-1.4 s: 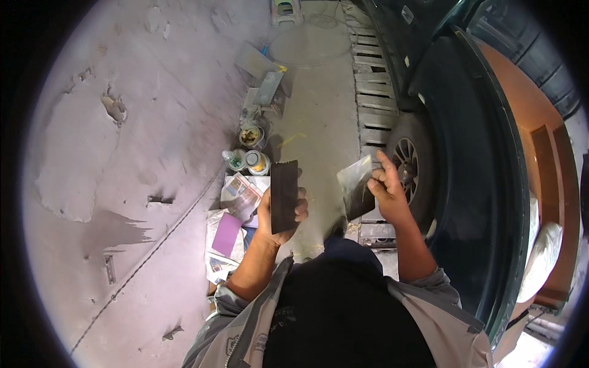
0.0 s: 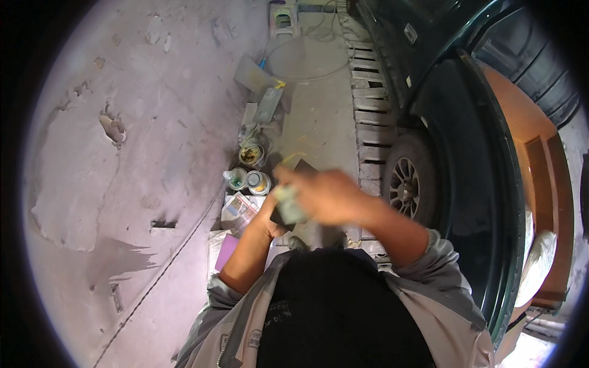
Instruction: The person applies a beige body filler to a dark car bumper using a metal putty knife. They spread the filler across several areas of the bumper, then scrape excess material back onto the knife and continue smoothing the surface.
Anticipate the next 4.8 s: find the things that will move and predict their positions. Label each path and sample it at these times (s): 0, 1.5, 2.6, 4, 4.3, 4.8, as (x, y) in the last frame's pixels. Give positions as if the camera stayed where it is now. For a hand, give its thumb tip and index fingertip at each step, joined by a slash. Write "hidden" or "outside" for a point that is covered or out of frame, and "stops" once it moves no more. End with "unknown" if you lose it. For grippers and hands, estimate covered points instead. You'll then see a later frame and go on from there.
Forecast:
dark metal putty spreader: (296, 179) (278, 161) (291, 187) (304, 194) (304, 201) (293, 206)
metal putty spreader with filler-stained edge: (291, 204) (314, 221) (326, 194) (338, 192) (358, 174) (346, 193)
left hand: (282, 180)/(301, 183) (274, 171)/(270, 149) (289, 191)/(292, 175) (297, 197)/(298, 185) (295, 193)/(296, 187) (297, 174)/(297, 175)
right hand: (301, 202)/(284, 171) (314, 207)/(317, 182) (328, 189)/(336, 152) (339, 180)/(343, 156) (362, 165)/(370, 137) (353, 189)/(353, 155)

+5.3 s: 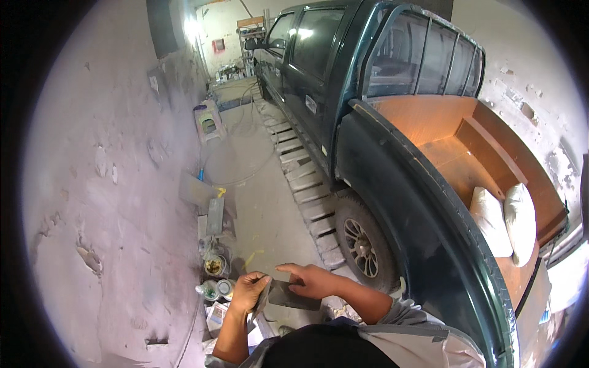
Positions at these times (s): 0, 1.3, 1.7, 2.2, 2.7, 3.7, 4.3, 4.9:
dark metal putty spreader: (260, 299) (288, 330) (312, 354) (315, 353) (307, 339) (299, 292) (298, 269) (284, 236)
metal putty spreader with filler-stained edge: (293, 295) (334, 321) (362, 349) (364, 352) (349, 339) (338, 285) (341, 251) (300, 219)
left hand: (268, 278)/(269, 280) (299, 313)/(300, 316) (328, 342)/(327, 341) (326, 341)/(323, 338) (310, 325)/(308, 325) (302, 280)/(305, 278) (297, 257)/(298, 254) (281, 226)/(280, 225)
right hand: (293, 290)/(277, 267) (339, 313)/(345, 290) (369, 347)/(382, 325) (371, 351)/(386, 329) (355, 338)/(371, 316) (344, 285)/(355, 262) (345, 253)/(351, 229) (304, 224)/(310, 201)

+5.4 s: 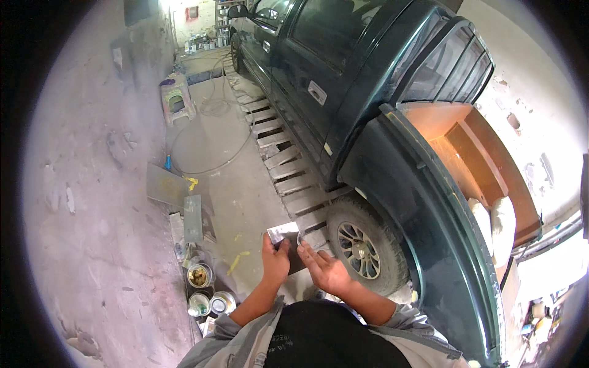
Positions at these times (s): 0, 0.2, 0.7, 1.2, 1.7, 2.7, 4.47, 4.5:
dark metal putty spreader: (289, 247) (284, 239) (296, 231) (312, 235) (295, 233) (304, 252) (295, 255) (293, 255)
metal putty spreader with filler-stained edge: (303, 245) (304, 246) (320, 235) (346, 263) (343, 247) (337, 247) stops
left hand: (286, 240)/(281, 231) (281, 233)/(275, 225) (292, 225)/(285, 215) (312, 225)/(308, 211) (293, 224)/(285, 209) (316, 233)/(311, 231) (307, 228)/(307, 235) (305, 226)/(305, 233)
right hand: (314, 267)/(300, 246) (315, 268)/(301, 247) (328, 256)/(321, 234) (351, 258)/(344, 229) (347, 241)/(348, 219) (337, 248)/(340, 222) (342, 241)/(349, 219) (343, 241)/(350, 219)

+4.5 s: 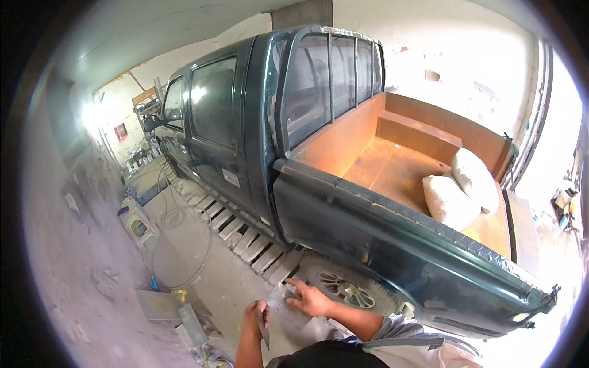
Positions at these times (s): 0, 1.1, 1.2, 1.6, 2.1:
dark metal putty spreader: (263, 328) (257, 299) (264, 300) (262, 301) (247, 294)
metal putty spreader with filler-stained edge: (287, 308) (282, 334) (279, 320) (302, 312) (285, 318)
left hand: (259, 301)/(265, 306) (246, 284)/(260, 287) (250, 286)/(265, 288) (257, 293)/(243, 284) (240, 294)/(227, 278)
right hand: (288, 302)/(288, 281) (278, 316)/(268, 300) (277, 307)/(269, 291) (296, 309)/(287, 291) (283, 311)/(277, 292)

